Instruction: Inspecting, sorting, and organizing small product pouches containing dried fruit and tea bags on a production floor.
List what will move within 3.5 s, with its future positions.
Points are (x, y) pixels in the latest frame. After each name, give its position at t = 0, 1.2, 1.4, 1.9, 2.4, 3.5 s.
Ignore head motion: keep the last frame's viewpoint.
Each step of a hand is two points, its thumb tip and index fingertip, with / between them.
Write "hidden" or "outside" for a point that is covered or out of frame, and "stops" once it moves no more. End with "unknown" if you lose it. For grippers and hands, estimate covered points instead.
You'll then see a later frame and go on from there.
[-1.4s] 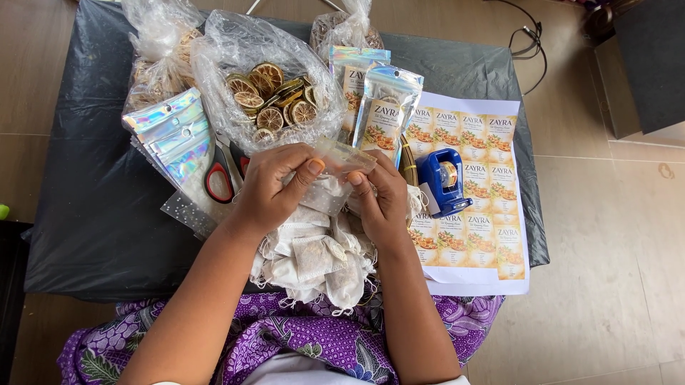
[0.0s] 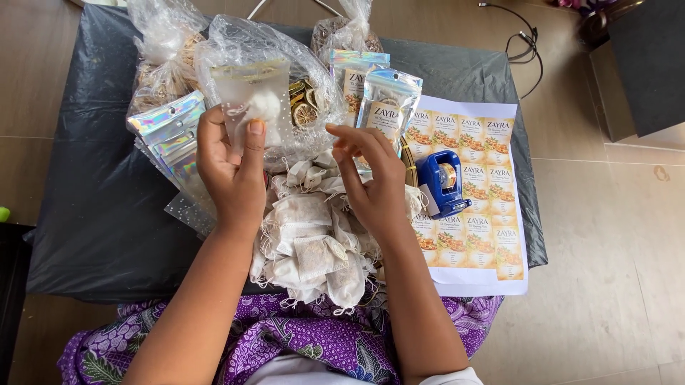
small clear dotted pouch with tea bag: (253, 104) (203, 111) (207, 112) (246, 111) (243, 109) (208, 93)
dried orange slice: hidden hidden hidden (306, 96) (306, 108) (252, 65)
left hand: (256, 121)/(244, 113) (196, 134)/(183, 117) (201, 134)/(183, 112) (236, 123)/(235, 111) (235, 123)/(230, 107) (209, 117)/(196, 94)
right hand: (335, 146)/(330, 125) (281, 77)/(282, 66) (276, 77)/(283, 81) (325, 112)/(330, 107) (321, 109)/(328, 101) (301, 132)/(294, 103)

